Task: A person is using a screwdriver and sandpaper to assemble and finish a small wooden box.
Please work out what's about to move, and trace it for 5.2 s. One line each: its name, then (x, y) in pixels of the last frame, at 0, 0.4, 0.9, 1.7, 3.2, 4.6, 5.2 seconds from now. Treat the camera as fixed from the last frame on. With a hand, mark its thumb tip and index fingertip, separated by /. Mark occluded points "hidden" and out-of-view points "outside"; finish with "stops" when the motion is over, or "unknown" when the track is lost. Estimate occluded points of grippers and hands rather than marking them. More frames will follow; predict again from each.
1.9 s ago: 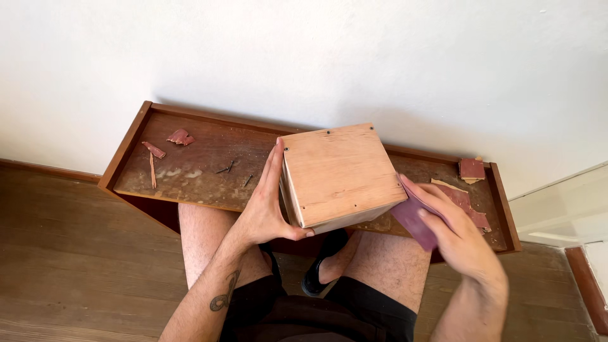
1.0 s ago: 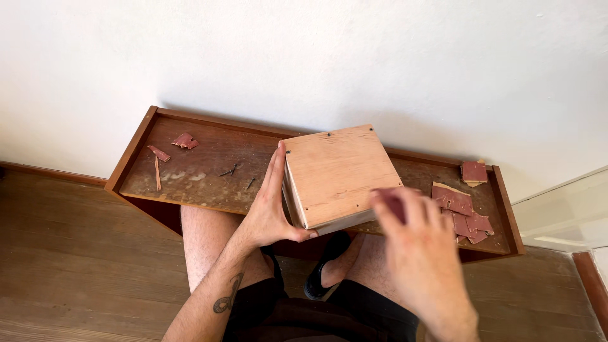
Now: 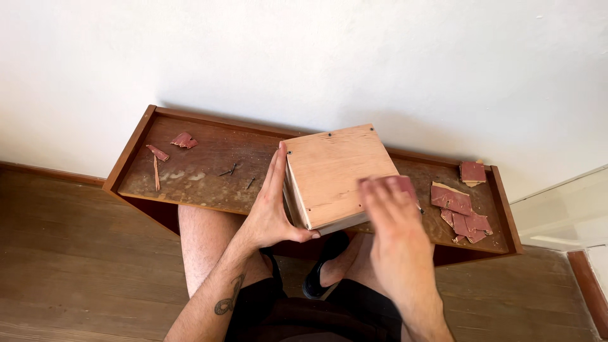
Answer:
maroon sandpaper sheet: (391, 195) (397, 192) (328, 213) (400, 197) (323, 181) (320, 149) (338, 148)
right hand: (367, 230)/(344, 192) (376, 224)/(356, 181) (344, 250)/(311, 208) (382, 231)/(364, 189) (333, 195)/(305, 173) (285, 172)/(291, 141) (306, 162)/(315, 136)

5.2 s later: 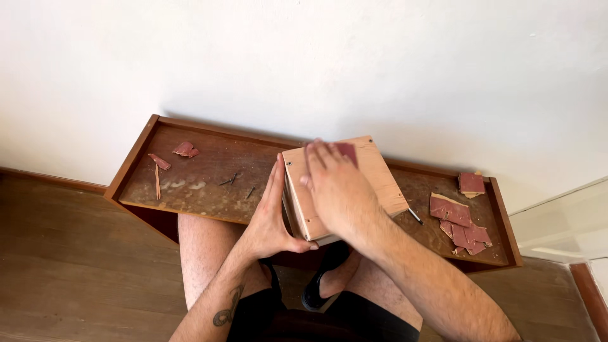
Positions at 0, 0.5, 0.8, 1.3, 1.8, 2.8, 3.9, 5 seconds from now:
maroon sandpaper sheet: (334, 161) (346, 158) (362, 157) (320, 216) (443, 233) (335, 234) (500, 249) (481, 216)
yellow-handled screwdriver: (410, 211) (410, 211) (410, 211) (410, 211) (410, 211) (410, 211) (410, 211) (402, 177)
left hand: (317, 254)/(281, 157) (317, 255)/(280, 156) (317, 253)/(280, 155) (314, 251)/(277, 158) (316, 246)/(276, 156) (306, 236)/(273, 156) (300, 243)/(275, 148) (253, 191)/(252, 176)
right hand: (302, 176)/(311, 149) (315, 174)/(322, 148) (337, 162)/(344, 140) (300, 250)/(298, 205) (416, 234)/(440, 202) (337, 272)/(304, 247) (499, 265)/(524, 241) (395, 190)/(393, 164)

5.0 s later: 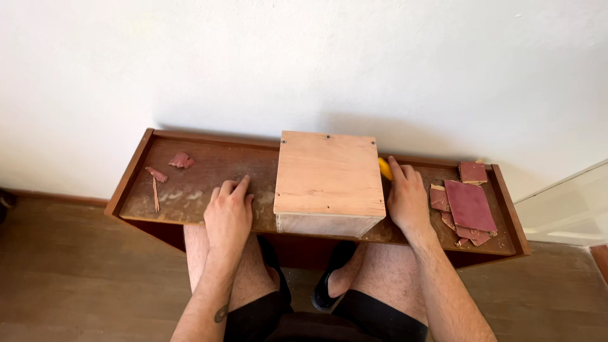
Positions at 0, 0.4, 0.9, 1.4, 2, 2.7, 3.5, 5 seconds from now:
yellow-handled screwdriver: (389, 176) (442, 163) (390, 181) (380, 174) (323, 178) (317, 178) (311, 183) hidden
left hand: (252, 197)/(249, 182) (245, 177)/(245, 178) (325, 196)/(323, 199) (330, 198)/(328, 199) (328, 202)/(324, 171) (329, 204)/(325, 167) (320, 205)/(322, 175) (273, 188)/(279, 183)
right hand: (395, 185)/(391, 159) (434, 155)/(433, 130) (388, 157)/(430, 102) (382, 150)/(423, 100) (363, 151)/(396, 99) (341, 142)/(357, 98) (352, 134)/(347, 100) (339, 155)/(362, 118)

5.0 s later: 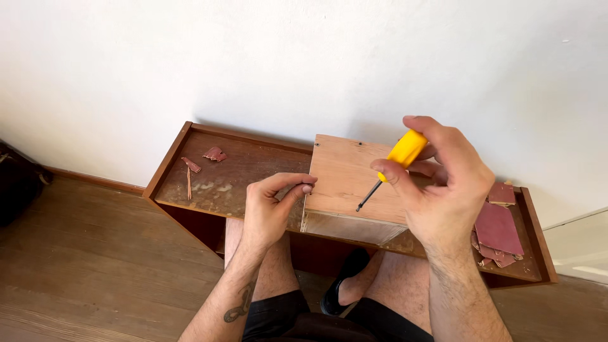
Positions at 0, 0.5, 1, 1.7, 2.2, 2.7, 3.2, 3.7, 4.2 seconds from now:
yellow-handled screwdriver: (392, 168) (400, 138) (337, 142) (321, 144) (318, 144) (318, 145) (316, 149) (315, 148) (307, 148)
left hand: (307, 185)/(313, 181) (312, 189)/(316, 178) (310, 189)/(307, 169) (309, 189)/(309, 169) (329, 138)/(319, 88) (346, 129)/(351, 101) (348, 129)/(339, 102) (329, 117)/(331, 99) (339, 125)/(317, 124)
right hand: (380, 156)/(407, 123) (397, 136)/(431, 93) (342, 130)/(357, 91) (307, 137)/(311, 96) (308, 138)/(321, 108) (343, 215)/(357, 152) (338, 227)/(357, 161) stops

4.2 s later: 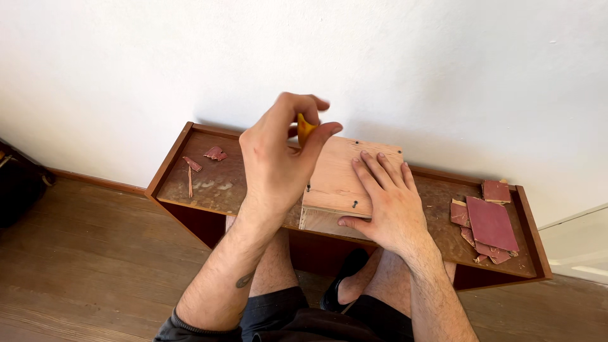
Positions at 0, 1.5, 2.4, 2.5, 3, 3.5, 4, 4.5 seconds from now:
left hand: (338, 123)/(318, 122) (317, 122)/(333, 89) (332, 128)/(332, 109) (329, 130)/(328, 114) (317, 118)/(321, 84) (311, 121)/(324, 91) (332, 134)/(328, 103) (334, 129)/(323, 109)

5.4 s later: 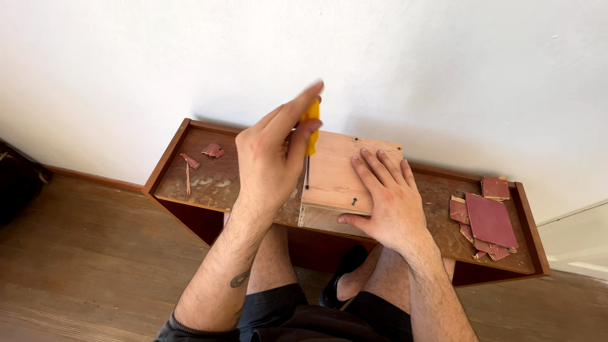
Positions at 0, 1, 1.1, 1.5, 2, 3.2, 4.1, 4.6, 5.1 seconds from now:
yellow-handled screwdriver: (311, 142) (311, 145) (309, 145) (306, 145) (307, 147) (309, 143) (237, 189) (230, 189) (286, 214)
left hand: (319, 119)/(320, 94) (320, 124)/(329, 98) (328, 127)/(323, 102) (324, 127)/(319, 106) (330, 131)/(324, 108) (308, 133)/(324, 98) (261, 187)/(263, 183) (253, 180)/(261, 161) (319, 206)/(316, 194)
right hand: (339, 221)/(355, 158) (338, 219)/(354, 157) (338, 220)/(354, 158) (338, 220)/(354, 158) (338, 219)/(353, 157) (337, 220)/(353, 157) (353, 227)/(355, 168) (335, 217)/(361, 181) (339, 235)/(353, 167)

